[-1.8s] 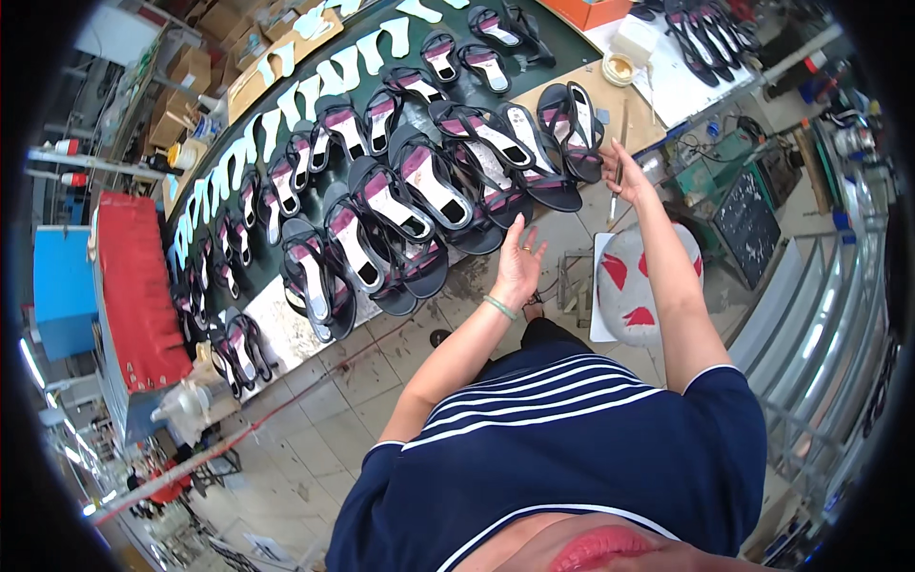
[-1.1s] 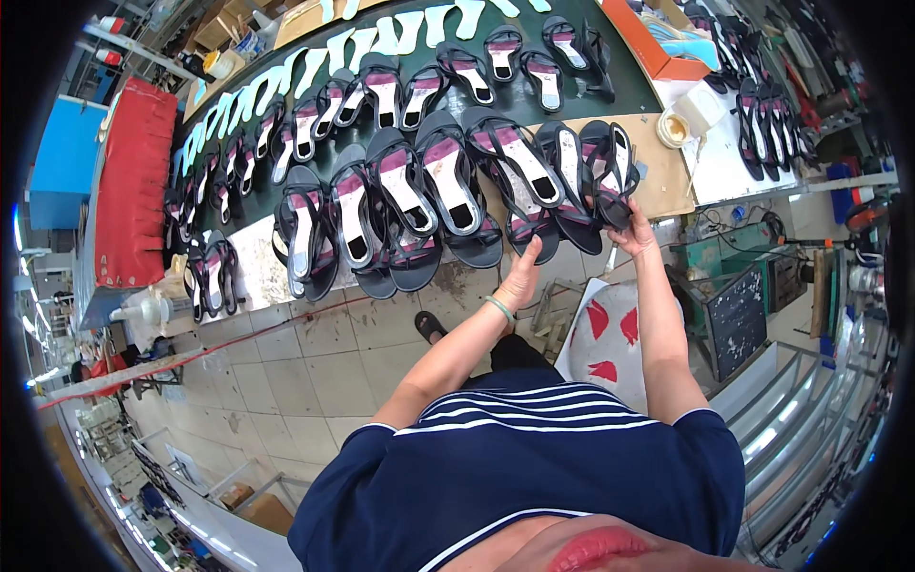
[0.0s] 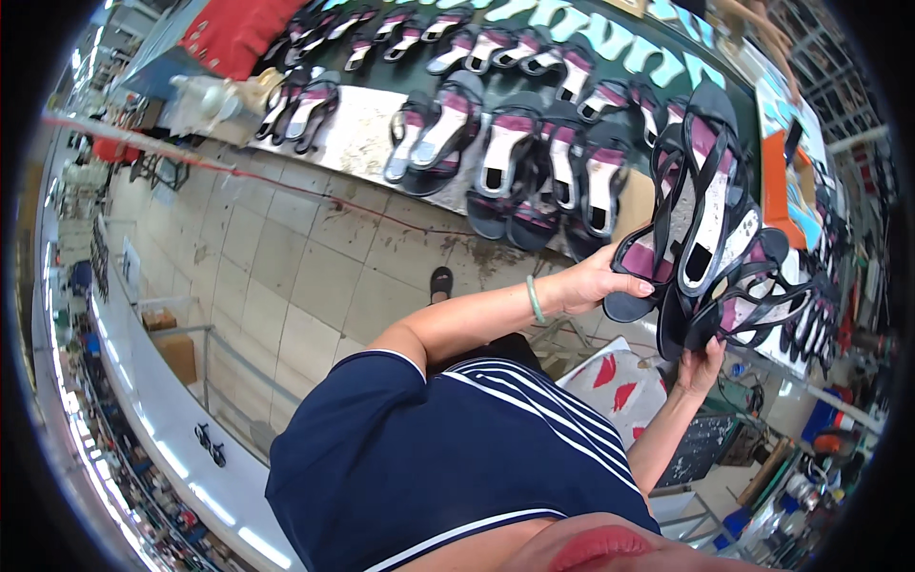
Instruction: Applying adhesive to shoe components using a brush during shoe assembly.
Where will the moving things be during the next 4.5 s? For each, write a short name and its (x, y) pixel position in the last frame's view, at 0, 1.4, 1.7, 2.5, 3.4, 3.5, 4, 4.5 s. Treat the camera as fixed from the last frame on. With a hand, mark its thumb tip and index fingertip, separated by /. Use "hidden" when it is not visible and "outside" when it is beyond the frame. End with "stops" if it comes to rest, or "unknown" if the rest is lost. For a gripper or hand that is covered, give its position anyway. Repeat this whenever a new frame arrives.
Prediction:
long-handled glue brush: hidden (390, 138) (392, 126) (388, 126) (429, 177) (432, 178) (420, 169) (481, 250)
black sandal with grey heel patch: (407, 139) (407, 139) hidden hidden (310, 223) (309, 223) (278, 221) (232, 184)
stacked pair of black sandals: (683, 207) (348, 118) stops
bunched pair of black sandals: (743, 286) (376, 113) (373, 111) (361, 111) (391, 133) stops
left hand: (649, 291)/(660, 245) (324, 158)/(339, 151) (305, 174)/(338, 173) (389, 188)/(411, 188) (271, 228)/(292, 236) (270, 225)/(291, 235) (238, 215)/(253, 227) (187, 188)/(206, 199)
right hand: (706, 337)/(714, 309) (360, 150)/(380, 135) (356, 147)/(380, 127) (360, 138)/(381, 123) (422, 169)/(427, 167) (424, 172)/(427, 172) (405, 200)/(408, 197) (466, 278)/(466, 273)

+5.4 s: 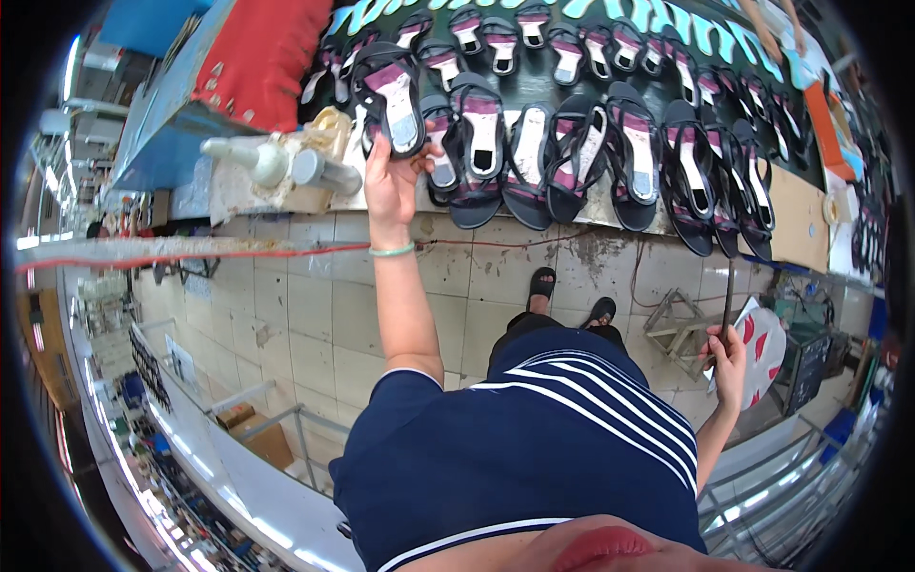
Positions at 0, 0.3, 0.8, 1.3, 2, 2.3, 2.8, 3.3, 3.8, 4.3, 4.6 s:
long-handled glue brush: (726, 315) (711, 328) (766, 330) (817, 303) (809, 319) hidden hidden hidden hidden hidden (874, 243)
black sandal with grey heel patch: (392, 100) (457, 91) (768, 169) (780, 200) (755, 189) stops
left hand: (375, 137)/(411, 119) (437, 143)/(461, 120) (755, 206)/(751, 191) (775, 217)/(777, 219) (780, 209)/(767, 206) (771, 292)/(765, 305) (701, 355)/(685, 356) (742, 327)/(740, 334) (744, 313)/(737, 311) (705, 292)/(703, 285) (744, 268)/(739, 267)
right hand: (713, 336)/(710, 332) (709, 355)/(704, 350) (757, 347)/(755, 352) (810, 306)/(807, 323) (810, 342)/(809, 346) (793, 354)/(792, 357) (790, 335)/(788, 337) (797, 336)/(795, 339) (803, 318)/(801, 320) (836, 340)/(832, 341) (880, 241)/(872, 224)

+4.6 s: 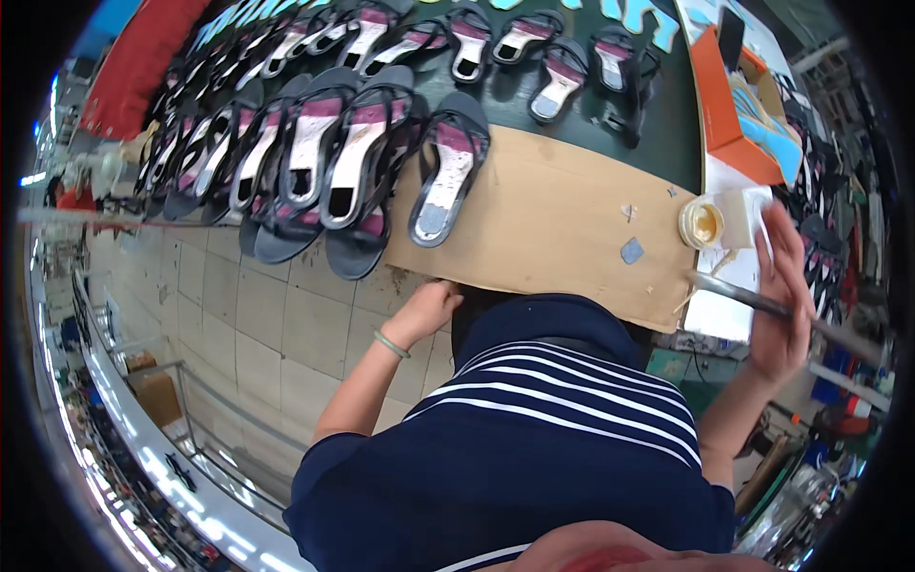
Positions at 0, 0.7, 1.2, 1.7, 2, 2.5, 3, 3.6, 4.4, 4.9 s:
long-handled glue brush: (772, 307) (506, 104) (500, 80) (515, 122) (529, 119) (600, 77) (684, 86) (405, 93) (427, 106) (572, 493)
black sandal with grey heel patch: (448, 170) (448, 170) (448, 170) (457, 189) stops
left hand: (458, 300)/(456, 296) (400, 284)/(391, 276) (364, 335)/(352, 326) (467, 254)/(430, 220) (458, 253)/(436, 221) (453, 254)/(436, 223) (439, 290)/(431, 274) (423, 377)/(408, 366) (322, 305)/(320, 296) (304, 303)/(307, 300)
right hand: (799, 306)/(772, 254) (462, 133)/(465, 134) (482, 90)/(482, 99) (472, 142)/(474, 143) (478, 142)/(481, 144) (620, 35)/(591, 43) (663, 45)/(633, 71) (391, 142)/(380, 158) (433, 162)/(400, 170) (550, 480)/(544, 472)

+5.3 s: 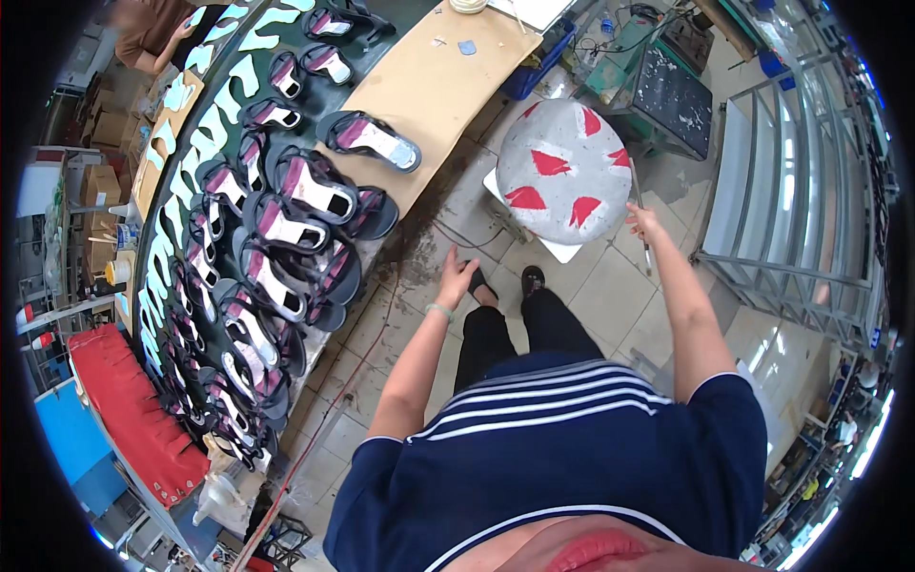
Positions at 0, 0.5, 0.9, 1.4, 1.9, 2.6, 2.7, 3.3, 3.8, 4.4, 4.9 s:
long-handled glue brush: (639, 212) (621, 223) (676, 321) (676, 343) (668, 343) (659, 309) (660, 306) (657, 309) (658, 309) (665, 308) (596, 264)
stool with grey and red cushion: (563, 170) (572, 173) (651, 239) (667, 271) (662, 273) (667, 272) (668, 271) (669, 270) (670, 268) (677, 264) (607, 212)
left hand: (475, 260)/(453, 247) (507, 188)/(487, 178) (604, 255)/(591, 233) (598, 272)/(597, 250) (534, 257)/(533, 243) (533, 185)/(533, 174) (540, 160)/(541, 148) (556, 158)/(556, 148) (620, 234)/(594, 215) (632, 260)/(618, 247) (532, 211)/(518, 206)
right hand: (626, 205)/(629, 211) (606, 202)/(610, 211) (677, 283)/(679, 292) (681, 308)/(680, 319) (676, 311)/(673, 324) (640, 313)/(652, 322) (641, 312)/(654, 320) (638, 311)/(656, 322) (639, 310)/(656, 321) (646, 319)/(659, 312) (609, 283)/(604, 256)

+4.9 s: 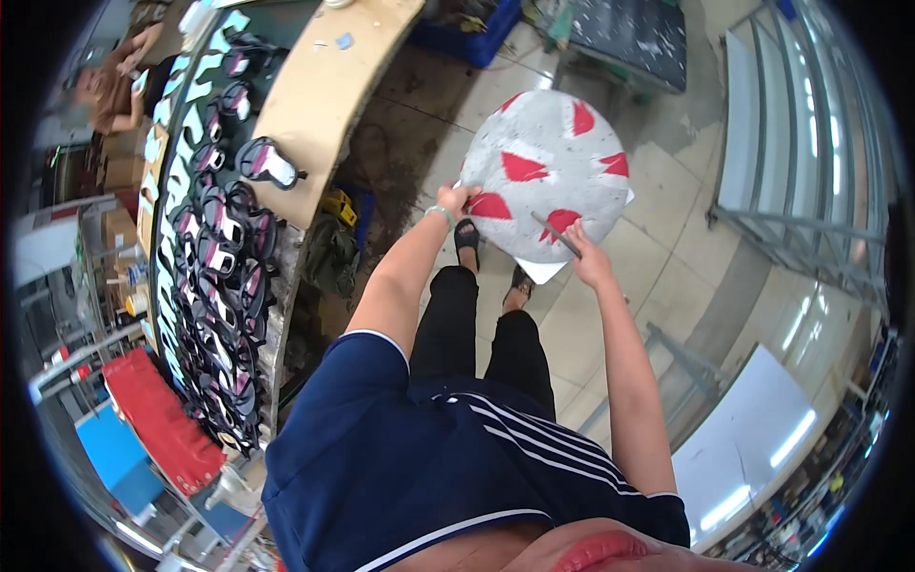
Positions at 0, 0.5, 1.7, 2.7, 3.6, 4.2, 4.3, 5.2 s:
long-handled glue brush: (559, 237) (405, 66) (358, 68) outside outside outside stops
stool with grey and red cushion: (546, 176) (470, 156) hidden hidden hidden hidden hidden hidden
stack of light blue insoles: hidden hidden outside outside (182, 30) (243, 19) (258, 15) (285, 12)
left hand: (480, 187)/(468, 183) (416, 172)/(414, 173) (332, 114)/(340, 102) outside (168, 44)/(179, 29) (245, 16)/(246, 22) (260, 8)/(257, 21) (301, 3)/(266, 32)
right hand: (579, 258)/(568, 227) (429, 72)/(417, 69) (373, 44)/(375, 52) outside outside stops

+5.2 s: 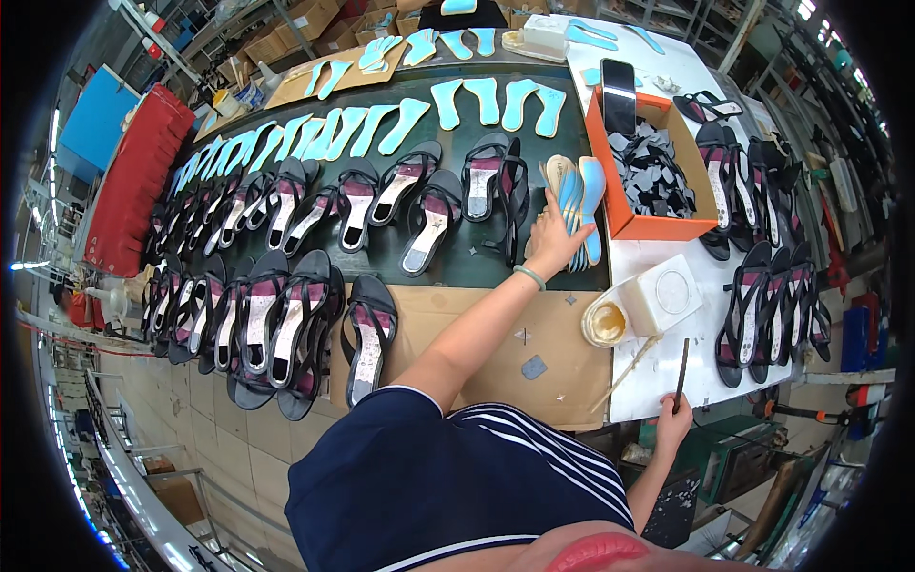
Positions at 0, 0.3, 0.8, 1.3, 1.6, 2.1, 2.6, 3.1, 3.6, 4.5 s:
stack of light blue insoles: (575, 210) (574, 212) (567, 209) (567, 209) (567, 209) (567, 209) (567, 209) (570, 205) (570, 194) (567, 166)
black high-heeled strappy sandal: (515, 200) (515, 200) (515, 200) (514, 189) (522, 195) (527, 195) (525, 193) (538, 188) stops
left hand: (591, 229)/(543, 190) (590, 229)/(543, 191) (526, 237)/(499, 208) (518, 236)/(501, 207) (516, 219)/(508, 202) (511, 208)/(515, 196) (512, 213)/(502, 198) (589, 219)/(557, 166) (570, 172)/(534, 130) (580, 147)/(574, 119)

